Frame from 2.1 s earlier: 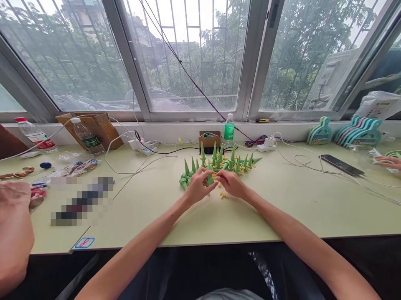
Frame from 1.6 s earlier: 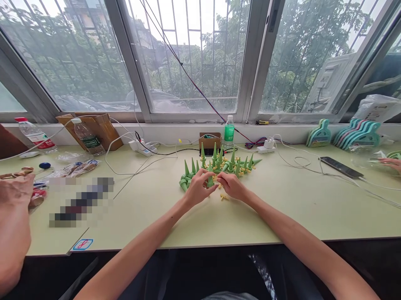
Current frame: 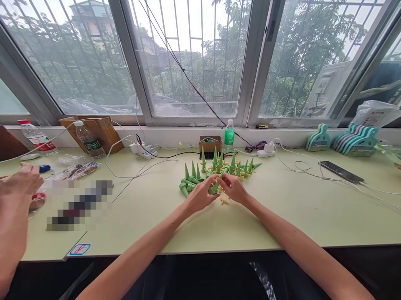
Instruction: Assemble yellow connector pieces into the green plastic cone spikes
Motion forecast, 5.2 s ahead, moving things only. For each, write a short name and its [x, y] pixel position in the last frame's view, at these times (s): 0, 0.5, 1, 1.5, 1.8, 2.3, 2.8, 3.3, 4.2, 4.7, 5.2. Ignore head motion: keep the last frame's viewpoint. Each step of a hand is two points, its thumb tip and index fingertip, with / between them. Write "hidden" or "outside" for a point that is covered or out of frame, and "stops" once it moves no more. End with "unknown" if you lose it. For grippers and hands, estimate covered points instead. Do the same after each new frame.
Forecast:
green plastic cone spike: [214, 188] [220, 179] [216, 177] [217, 177] [217, 177] [217, 177] [208, 183] stops
green plastic cone spike: [185, 193] [185, 193] [185, 193] [185, 193] [185, 193] [185, 193] [185, 193] [185, 193] [185, 193] [182, 197] [181, 202]
left hand: [219, 194]/[219, 176] [214, 184]/[212, 175] [212, 183]/[212, 181] [213, 184]/[213, 184] [214, 184]/[214, 186] [214, 184]/[215, 186] [202, 174]/[203, 173] [201, 188]/[204, 187] [189, 186]/[182, 185] [180, 191]/[185, 185] [176, 196]/[182, 192]
right hand: [218, 180]/[223, 185] [225, 173]/[232, 180] [229, 170]/[233, 176] [230, 170]/[235, 177] [230, 169]/[234, 176] [228, 170]/[232, 176] [229, 169]/[229, 171] [232, 168]/[233, 161] [225, 175]/[224, 175] stops

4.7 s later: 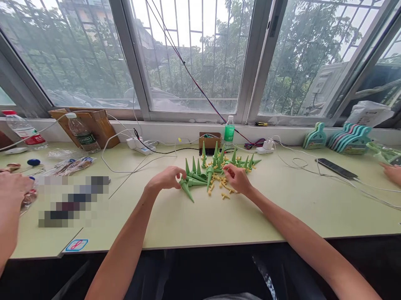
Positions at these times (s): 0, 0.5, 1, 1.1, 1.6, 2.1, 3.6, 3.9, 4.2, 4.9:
green plastic cone spike: [186, 189] [184, 194] [202, 182] [205, 177] [225, 189] [222, 186] [207, 169] [209, 170] [214, 179] [210, 177]
left hand: [180, 187]/[185, 181] [175, 191]/[181, 188] [197, 188]/[197, 186] [202, 185]/[201, 184] [226, 202]/[222, 199] [225, 196]/[221, 196] [215, 175]/[209, 175] [216, 178]/[209, 178] [224, 188]/[219, 186] [216, 174]/[211, 178]
right hand: [225, 171]/[224, 172] [226, 173]/[224, 173] [229, 178]/[235, 182] [231, 180]/[239, 183] [238, 185]/[248, 187] [235, 186]/[242, 192] [231, 186]/[227, 188] [229, 186]/[229, 189] [226, 183]/[227, 187] [225, 191]/[228, 193]

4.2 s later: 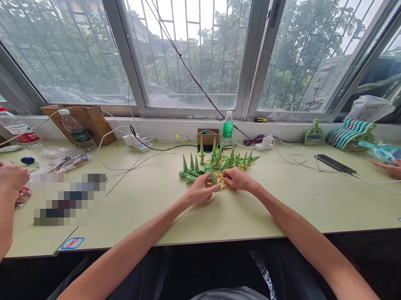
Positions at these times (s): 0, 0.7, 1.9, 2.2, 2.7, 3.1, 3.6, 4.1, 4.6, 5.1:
green plastic cone spike: [212, 176] [208, 174] [203, 173] [203, 173] [204, 173] [208, 178] [210, 182] [210, 182] [208, 180] [212, 180]
small yellow connector piece: hidden [221, 181] [214, 175] [214, 175] [213, 175] [214, 175] [214, 174] [213, 175] [212, 177] [214, 174]
left hand: [222, 185]/[218, 183] [214, 170]/[209, 175] [214, 172]/[203, 180] [214, 174]/[202, 180] [214, 173]/[208, 179] [213, 172]/[210, 180] [213, 173]/[211, 182] [211, 172]/[211, 179] [209, 169]/[210, 177] [213, 173]/[216, 177]
right hand: [224, 180]/[225, 184] [223, 188]/[226, 189] [214, 179]/[216, 180] [214, 179]/[215, 180] [215, 178]/[216, 180] [215, 176]/[218, 181] [215, 176]/[222, 184] [215, 176]/[221, 185] [213, 181]/[214, 180] [216, 176]/[224, 184]

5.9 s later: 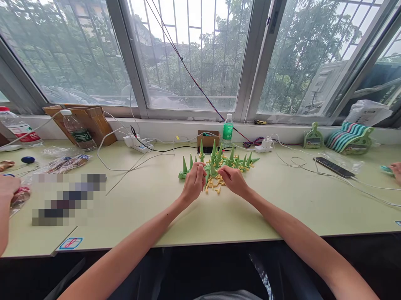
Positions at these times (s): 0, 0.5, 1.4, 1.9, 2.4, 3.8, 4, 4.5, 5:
green plastic cone spike: [208, 173] [210, 176] [217, 189] [215, 182] [214, 179] [214, 173] [213, 172] [213, 170] [214, 176]
left hand: [203, 167]/[207, 167] [211, 170]/[212, 178] [216, 180]/[214, 174] [212, 172]/[210, 171] [209, 169]/[213, 191] [215, 179]/[214, 178] [214, 178]/[214, 176] [211, 171]/[210, 171] [212, 173]/[212, 174]

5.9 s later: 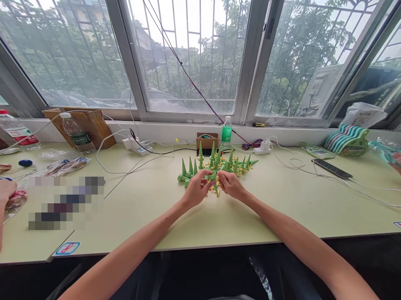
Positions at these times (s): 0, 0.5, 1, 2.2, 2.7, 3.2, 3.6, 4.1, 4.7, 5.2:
green plastic cone spike: [215, 186] [214, 184] [214, 184] [212, 177] [211, 173] [210, 173] [210, 175] stops
left hand: [215, 181]/[213, 176] [215, 180]/[212, 174] [214, 180]/[211, 174] [214, 179]/[211, 172] [215, 178]/[211, 170] [205, 168]/[208, 186] [208, 170]/[213, 186] [211, 174]/[212, 181] [215, 182]/[212, 182] [214, 181]/[213, 180]

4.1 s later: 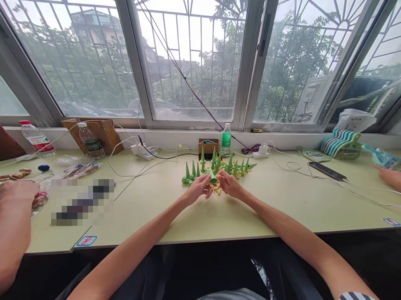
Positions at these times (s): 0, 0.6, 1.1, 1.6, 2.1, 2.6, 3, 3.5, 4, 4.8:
left hand: [213, 175]/[214, 182] [217, 184]/[213, 184] [216, 182]/[215, 182] [215, 182]/[216, 180] [214, 182]/[215, 181] [214, 181]/[216, 181] [215, 180]/[213, 176] [210, 174]/[211, 179] stops

